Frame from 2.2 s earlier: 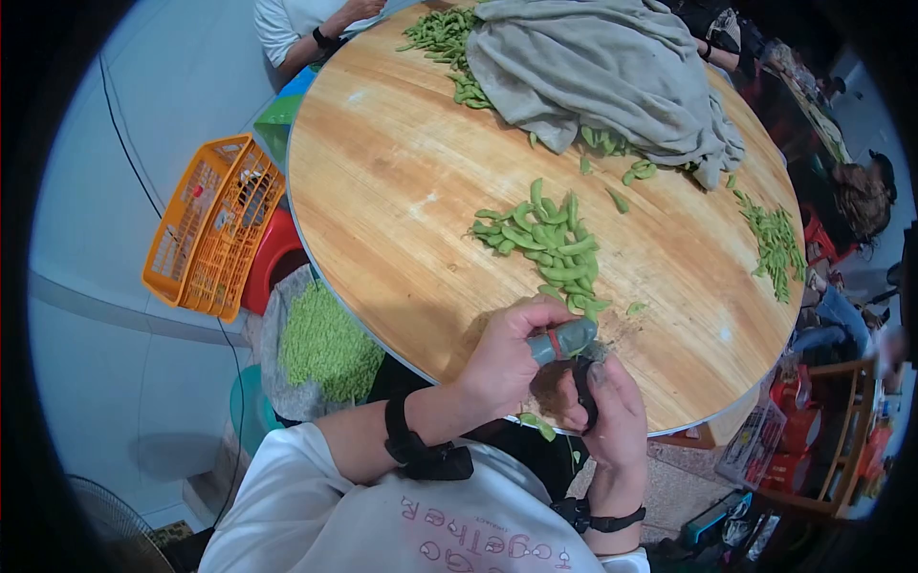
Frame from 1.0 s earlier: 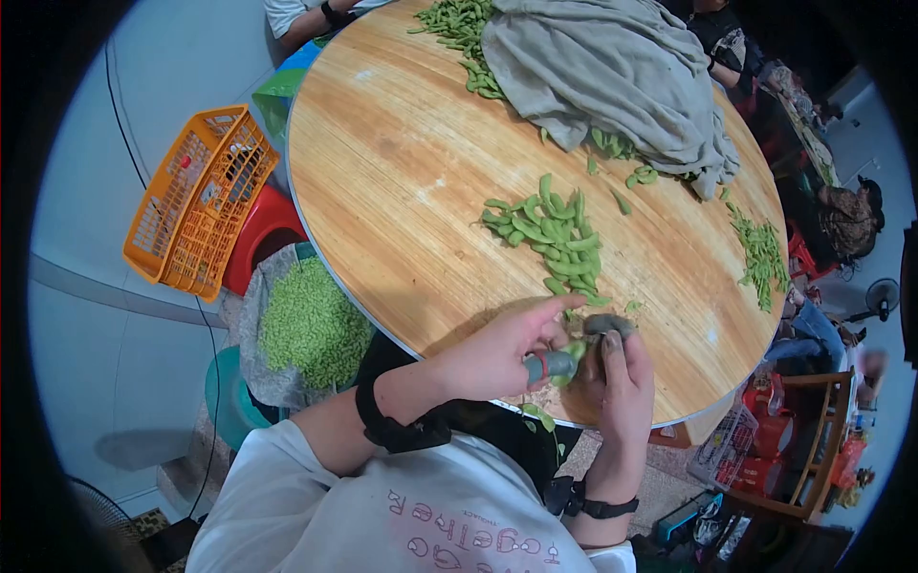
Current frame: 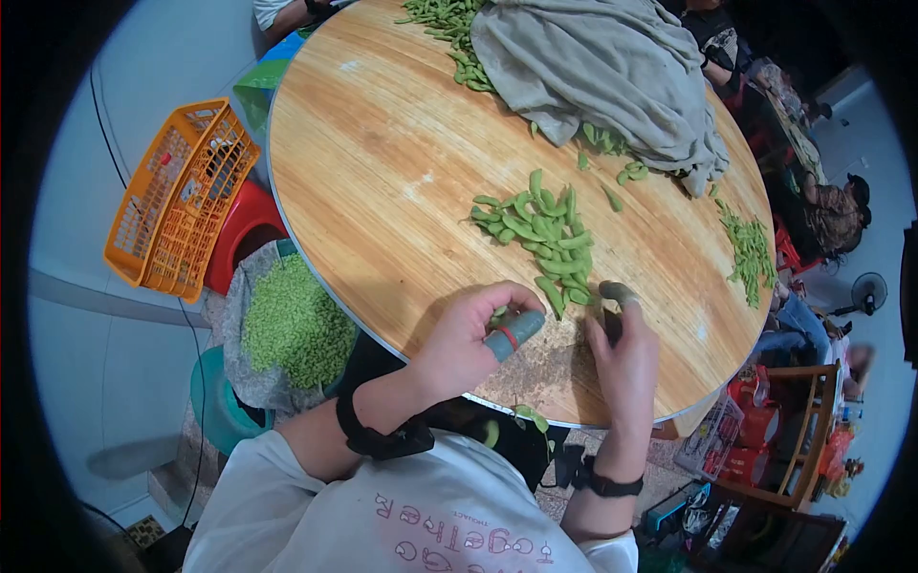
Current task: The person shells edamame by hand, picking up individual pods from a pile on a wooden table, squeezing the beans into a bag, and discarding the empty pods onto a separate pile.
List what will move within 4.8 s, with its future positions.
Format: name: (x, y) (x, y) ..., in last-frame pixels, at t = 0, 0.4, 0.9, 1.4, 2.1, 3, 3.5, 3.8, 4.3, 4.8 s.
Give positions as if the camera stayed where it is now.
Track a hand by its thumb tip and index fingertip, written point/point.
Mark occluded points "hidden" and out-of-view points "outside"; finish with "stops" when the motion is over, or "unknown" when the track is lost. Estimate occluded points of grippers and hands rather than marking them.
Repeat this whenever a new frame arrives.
green edamame pod: (551, 295) (551, 295) (551, 295) (551, 295) (556, 364) (558, 345) (541, 346) (524, 355) (534, 399) (534, 399)
green edamame pod: hidden hidden hidden hidden (573, 302) (573, 302) (573, 302) (573, 304) (567, 357) hidden
handful of shelled edamame beans: (498, 315) hidden hidden hidden hidden hidden (513, 324) (512, 333) (512, 347) (534, 324)
left hand: (523, 338)/(541, 313) (548, 357)/(573, 339) (543, 345)/(547, 343) (535, 367)/(528, 366) (526, 375)/(560, 339) (563, 382)/(570, 373) (545, 335)/(557, 329) (505, 340)/(535, 323) (539, 365)/(551, 346) (566, 342)/(570, 335)
right hand: (593, 316)/(607, 303) (575, 350)/(574, 350) (574, 364)/(553, 374) (560, 368)/(546, 374) (580, 353)/(567, 361) (570, 369)/(554, 371) (563, 349)/(561, 349) (569, 317)/(588, 322) (583, 356)/(567, 355) (576, 353)/(564, 364)

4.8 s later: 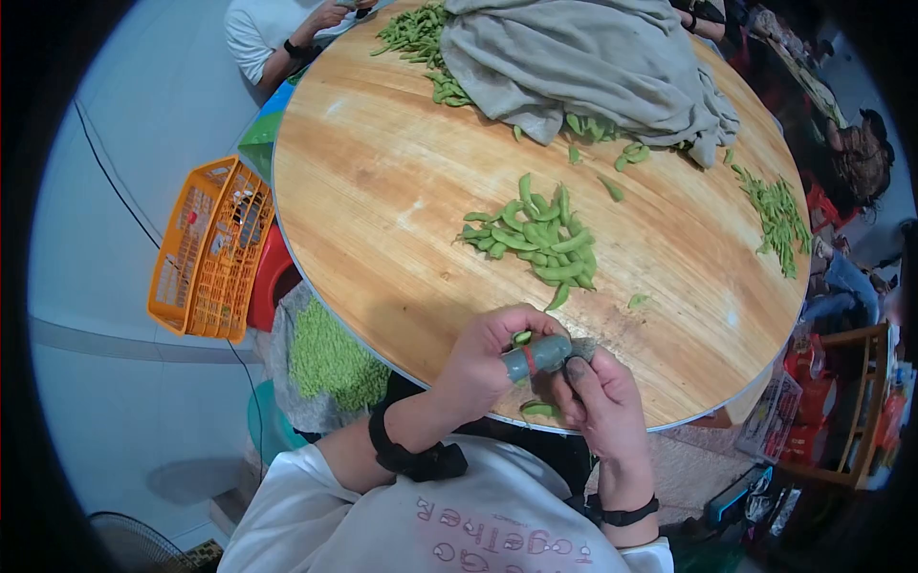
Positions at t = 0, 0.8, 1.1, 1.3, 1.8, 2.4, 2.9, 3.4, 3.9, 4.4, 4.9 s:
green edamame pod: (541, 410) (541, 410) (541, 410) (554, 414) (533, 441) hidden hidden hidden hidden hidden hidden
green edamame pod: (558, 297) (558, 297) (558, 297) (558, 297) (558, 297) (568, 348) (524, 379) hidden hidden hidden hidden
green edamame pod: hidden hidden (552, 294) (552, 304) (555, 323) (555, 323) (555, 323) (555, 323) (555, 323) (553, 317) (537, 375)
handful of shelled edamame beans: (522, 338) (483, 314) hidden hidden hidden (523, 349) (497, 338) (504, 347) (510, 355) hidden hidden
left hand: (556, 353)/(562, 346) (506, 332)/(519, 313) (498, 359)/(527, 350) (513, 408)/(541, 397) (509, 385)/(533, 367) (552, 374)/(566, 333) (532, 350)/(538, 332) (524, 380)/(535, 373) (542, 381)/(536, 360) (526, 421)/(547, 411) (526, 363)/(543, 336)
right hand: (572, 363)/(560, 375) (551, 326)/(551, 336) (570, 334)/(582, 326) (570, 322)/(579, 308) (596, 355)/(604, 323) (570, 359)/(574, 346) (556, 372)/(546, 400) (557, 382)/(542, 394) (552, 376)/(547, 382) (570, 335)/(586, 321) (568, 371)/(547, 387)

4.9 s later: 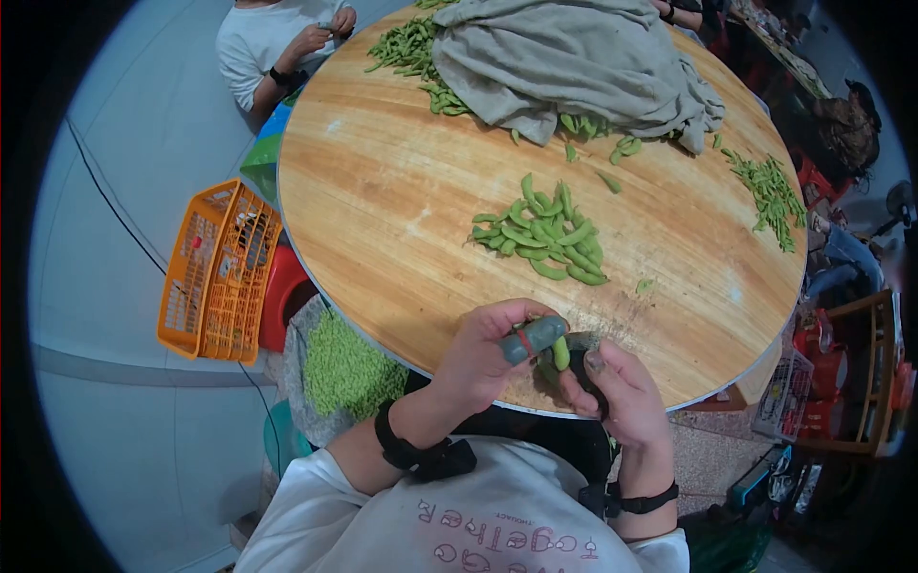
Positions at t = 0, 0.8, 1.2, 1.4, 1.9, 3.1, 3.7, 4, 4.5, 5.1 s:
green edamame pod: (561, 352) (567, 364) (566, 334) hidden hidden hidden hidden hidden hidden hidden
green edamame pod: hidden hidden hidden hidden hidden (542, 330) (579, 351) (575, 359) (577, 341) (569, 362)
handful of shelled edamame beans: hidden (544, 330) (531, 309) (534, 313) (540, 324) hidden (534, 332) (531, 341) (543, 343) (532, 333)
left hand: (547, 348)/(560, 322) (575, 355)/(577, 336) (562, 319)/(569, 302) (558, 312)/(569, 293) (566, 330)/(566, 297) (484, 296)/(514, 249) (567, 345)/(573, 331) (563, 347)/(567, 342) (573, 360)/(573, 341) (564, 346)/(576, 333)
right hand: (587, 352)/(569, 370) (582, 356)/(571, 369) (589, 335)/(582, 342) (559, 329)/(572, 329) (584, 306)/(584, 294) (560, 298)/(575, 290) (589, 355)/(580, 359) (589, 364)/(575, 373) (589, 357)/(581, 358) (577, 365)/(576, 363)

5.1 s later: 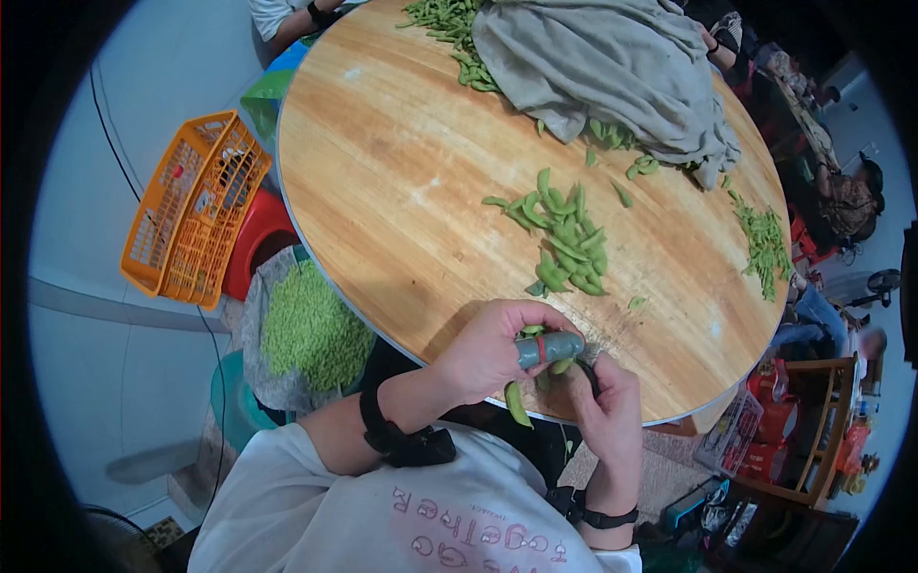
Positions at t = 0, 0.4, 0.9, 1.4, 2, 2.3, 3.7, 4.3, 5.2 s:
green edamame pod: (561, 365) (568, 407) hidden hidden hidden hidden hidden hidden hidden
green edamame pod: hidden hidden hidden hidden hidden hidden (565, 324) (588, 350) (550, 331)
handful of shelled edamame beans: (532, 331) (537, 356) (494, 339) (466, 310) hidden hidden hidden hidden hidden
left hand: (564, 350)/(576, 338) (553, 386)/(565, 378) (524, 358)/(516, 349) (490, 318)/(488, 318) (512, 374)/(518, 358) (494, 368)/(508, 351) (529, 355)/(566, 325) (584, 344)/(597, 337) (549, 347)/(563, 335)
right hand: (569, 370)/(567, 367) (578, 393)/(562, 400) (532, 370)/(533, 386) (498, 337)/(508, 347) (523, 337)/(527, 332) (514, 343)/(515, 334) (580, 340)/(593, 345) (593, 362)/(584, 375) (567, 352)/(566, 365)

